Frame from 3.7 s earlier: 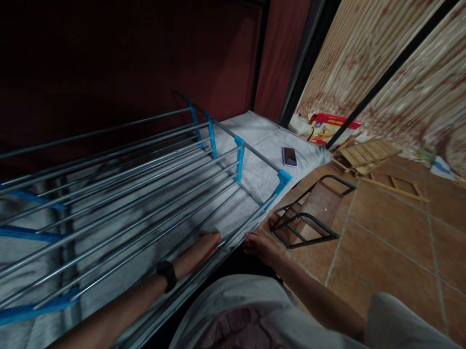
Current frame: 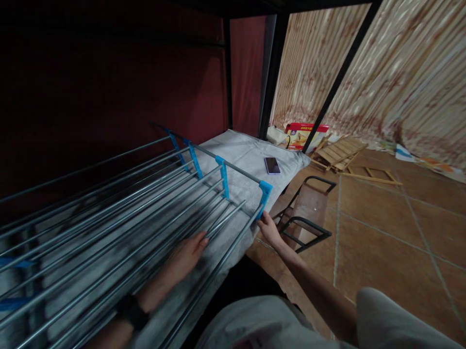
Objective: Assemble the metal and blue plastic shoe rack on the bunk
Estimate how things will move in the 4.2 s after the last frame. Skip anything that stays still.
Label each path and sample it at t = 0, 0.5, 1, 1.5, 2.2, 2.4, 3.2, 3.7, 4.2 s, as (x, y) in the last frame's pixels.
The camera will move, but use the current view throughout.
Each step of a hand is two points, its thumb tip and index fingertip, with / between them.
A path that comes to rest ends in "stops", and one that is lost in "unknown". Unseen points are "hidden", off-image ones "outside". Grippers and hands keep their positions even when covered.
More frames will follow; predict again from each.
long silver metal rod: (164, 269) (127, 266) outside outside (195, 331) (195, 330) (196, 324) (197, 318) (197, 315)
left hand: (205, 241)/(209, 236) (193, 237)/(193, 227) (274, 311)/(275, 273) (219, 312)/(222, 285) (234, 264)/(237, 255) (233, 265)/(236, 256) (233, 264)/(235, 253) stops
right hand: (257, 223)/(254, 213) (261, 224)/(255, 219) (261, 223)/(257, 220) (263, 221)/(260, 217) (262, 221)/(258, 222) stops

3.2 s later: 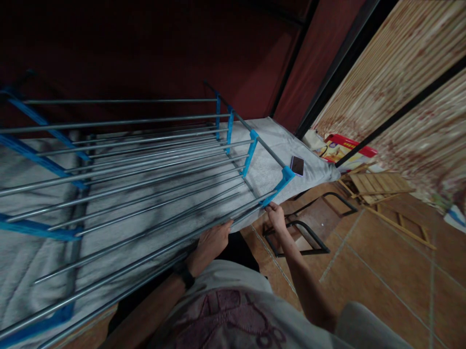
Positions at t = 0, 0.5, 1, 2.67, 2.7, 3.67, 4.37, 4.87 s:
long silver metal rod: (182, 258) (184, 254) (186, 252) (197, 243) (196, 242) (191, 249) (195, 251) (196, 248)
left hand: (228, 230)/(232, 223) (226, 229)/(231, 222) (227, 229)/(232, 222) (211, 243)/(216, 238) (208, 245)/(213, 240) (79, 323)/(76, 321) (88, 317)/(86, 312) (86, 319)/(89, 320)
right hand: (268, 210)/(264, 210) (268, 209)/(265, 210) (268, 210)/(264, 210) (212, 239)/(204, 237) (209, 239)/(201, 237) (153, 278)/(145, 275) (156, 280)/(148, 276) (159, 281)/(149, 277)

